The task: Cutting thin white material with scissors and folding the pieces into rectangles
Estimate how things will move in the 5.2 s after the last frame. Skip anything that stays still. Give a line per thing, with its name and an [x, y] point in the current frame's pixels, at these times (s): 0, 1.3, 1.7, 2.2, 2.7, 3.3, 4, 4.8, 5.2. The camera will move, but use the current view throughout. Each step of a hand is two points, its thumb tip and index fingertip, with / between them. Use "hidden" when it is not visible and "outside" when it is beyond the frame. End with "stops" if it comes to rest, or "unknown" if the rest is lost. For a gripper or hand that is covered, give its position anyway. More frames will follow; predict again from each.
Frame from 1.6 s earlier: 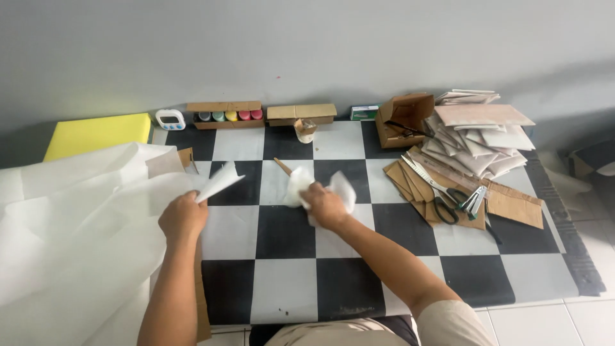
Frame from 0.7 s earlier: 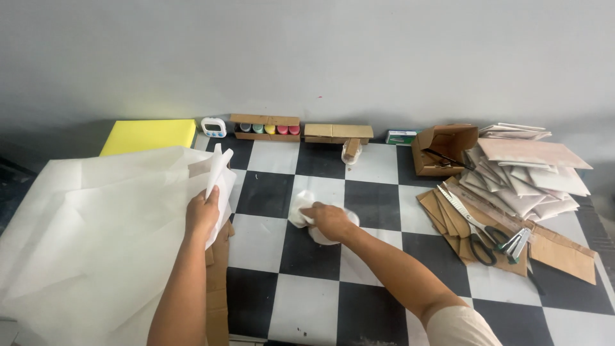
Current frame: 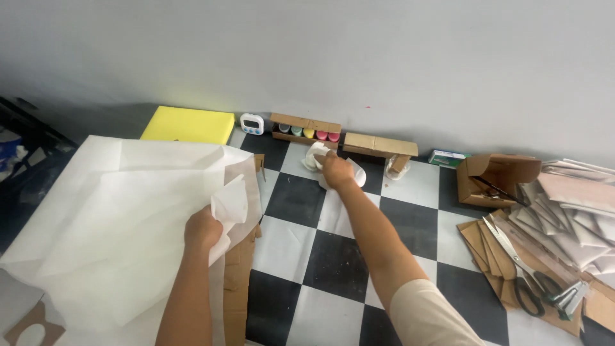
smudged white wiping sheet: [329, 163] [294, 211] [330, 205] [397, 228] [424, 254] [337, 226] [288, 269] [311, 264] [367, 258]
white sheet with curved edge: [159, 240] [159, 227] [173, 254] [199, 255] [171, 249] [195, 269] [207, 265] stops
left hand: [211, 222]/[212, 210] [230, 210]/[221, 220] [262, 218]/[230, 194] [266, 237]/[252, 211] [231, 221]/[222, 216] [274, 252]/[268, 227] [286, 276]/[282, 245] [320, 286]/[310, 256] [353, 265]/[364, 241]
right hand: [323, 167]/[325, 161] [278, 222]/[265, 210] [326, 216]/[317, 201] [387, 237]/[386, 222] [410, 258]/[415, 239] [328, 238]/[324, 222] [291, 283]/[276, 260] [342, 237]/[342, 220] [389, 228]/[389, 213]

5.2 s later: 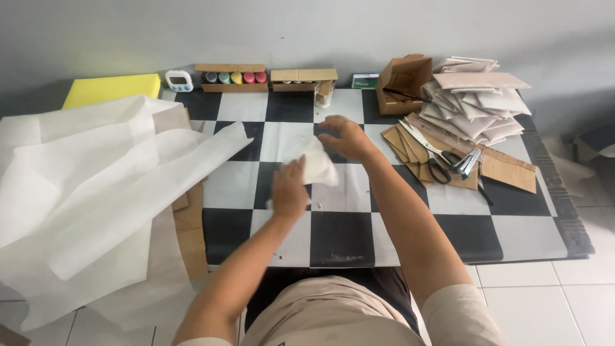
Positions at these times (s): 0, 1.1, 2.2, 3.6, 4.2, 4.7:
smudged white wiping sheet: [309, 171] [466, 278] [368, 198] [475, 225] [354, 155] [275, 215]
white sheet with curved edge: [144, 197] [144, 197] [144, 197] [144, 197] [144, 197] [128, 196]
left hand: [299, 181]/[303, 156] [455, 272]/[461, 258] [361, 215]/[358, 172] [425, 181]/[433, 170] [300, 139]/[297, 128] [237, 153]/[231, 137]
right hand: [320, 136]/[319, 125] [392, 152]/[398, 142] [354, 203]/[354, 174] [472, 232]/[479, 220] [338, 164]/[347, 138] [242, 221]/[229, 216]

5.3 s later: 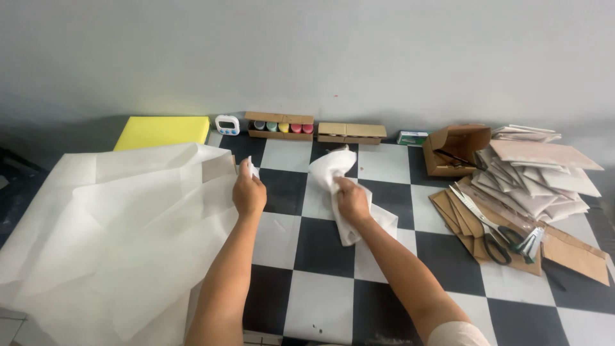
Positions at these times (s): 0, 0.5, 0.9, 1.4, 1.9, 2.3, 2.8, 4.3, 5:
smudged white wiping sheet: [346, 195] [313, 168] [317, 187] [353, 215] [399, 220] [379, 188] [350, 175] [312, 257] [289, 324]
white sheet with curved edge: [178, 235] [169, 245] [171, 249] [193, 231] [193, 231] [185, 234] [168, 242] [172, 258] [172, 258]
small plastic cup with cardboard piece: [372, 156] [372, 156] [266, 189] [314, 165] [397, 150] stops
left hand: [252, 177]/[246, 161] [211, 184]/[215, 184] [256, 203]/[224, 181] [322, 175]/[309, 156] [405, 165]/[387, 138] [320, 193]/[314, 169] [242, 186]/[234, 179] [291, 225]/[283, 209] [269, 322]/[270, 300]
right hand: [342, 193]/[334, 182] [311, 160]/[299, 136] [289, 188]/[279, 181] [329, 221]/[318, 211] [371, 212]/[363, 215] [370, 184]/[356, 180] [328, 172]/[324, 167] [303, 250]/[290, 234] [291, 344]/[269, 320]

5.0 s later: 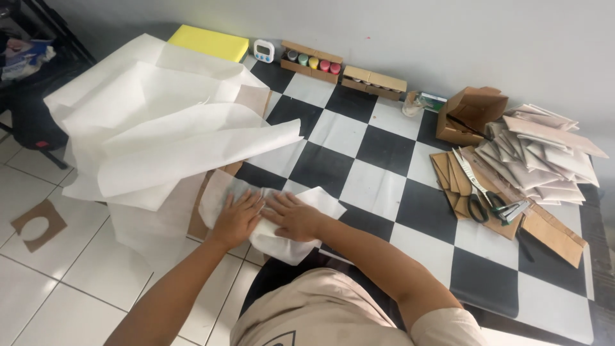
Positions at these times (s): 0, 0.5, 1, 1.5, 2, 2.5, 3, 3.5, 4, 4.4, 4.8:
smudged white wiping sheet: [277, 221] [306, 223] [238, 246] [370, 167] [380, 112] [366, 121] [365, 121] [374, 123] [380, 128] [413, 96] [614, 207]
left hand: [260, 215]/[266, 200] [297, 204]/[305, 189] [214, 220]/[214, 224] [346, 157]/[341, 121] [353, 140]/[354, 118] [312, 137]/[302, 121] [320, 170]/[316, 152] [309, 149]/[304, 136] [323, 143]/[315, 139] [400, 148]/[405, 138] [427, 180]/[435, 171]
right hand: [275, 234]/[261, 212] [334, 198]/[314, 193] [261, 245]/[250, 228] [402, 157]/[396, 124] [419, 95]/[417, 86] [411, 175]/[421, 154] [419, 145]/[420, 132] [435, 151]/[438, 157] [418, 167]/[425, 166] [412, 140]/[409, 143] [570, 221]/[578, 230]

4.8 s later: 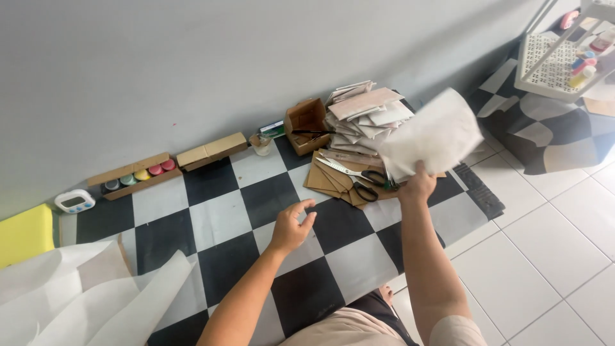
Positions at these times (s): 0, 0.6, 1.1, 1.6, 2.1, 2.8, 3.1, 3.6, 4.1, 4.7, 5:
smudged white wiping sheet: [432, 137] [464, 157] [496, 165] [500, 181] hidden hidden hidden hidden hidden hidden hidden
white sheet with curved edge: [130, 308] [130, 308] [130, 308] [130, 308] [130, 308] [200, 237] [213, 221] [244, 238] [243, 248] [246, 241] [243, 242]
green and silver stapler: [392, 180] [392, 180] [387, 170] [388, 166] [392, 174] stops
left hand: [315, 213]/[315, 201] [268, 208]/[266, 200] [416, 190]/[418, 180] [372, 184]/[372, 174] [225, 257]/[208, 233] [170, 255]/[165, 249] [217, 263]/[182, 241] [200, 248]/[184, 234] [172, 264]/[149, 253] [171, 245]/[166, 241] [173, 259]/[171, 258]
right hand: [420, 157]/[428, 158] [426, 162]/[433, 165] [451, 172]/[464, 172] [375, 171]/[375, 165] [237, 247]/[226, 225] [278, 170]/[260, 152] [230, 226]/[226, 206] [274, 215]/[274, 202] [276, 229]/[261, 202] [288, 185]/[284, 183] [280, 182]/[279, 179]

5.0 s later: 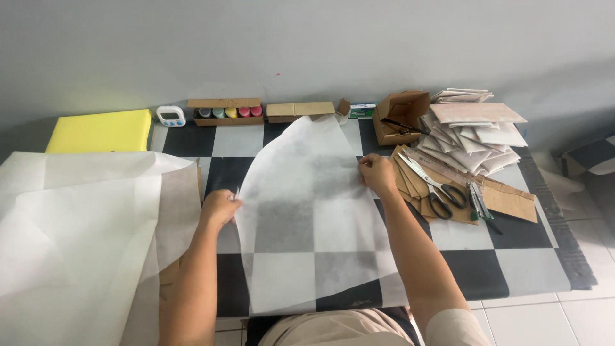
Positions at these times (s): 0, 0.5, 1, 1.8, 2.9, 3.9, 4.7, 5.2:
white sheet with curved edge: [309, 213] [314, 220] [296, 185] [296, 176] [292, 167] [293, 169] stops
left hand: [241, 203]/[237, 202] [269, 199]/[270, 190] [234, 222]/[246, 212] [244, 201]/[239, 206] [238, 179]/[225, 190] [230, 181]/[225, 187] [274, 169]/[263, 156] [314, 191]/[296, 169]
right hand: [358, 169]/[357, 165] [324, 218]/[336, 204] [373, 182]/[358, 170] [359, 181]/[365, 187] [365, 166]/[367, 175] [364, 161]/[370, 167] [363, 165]/[368, 169] [378, 159]/[382, 159]

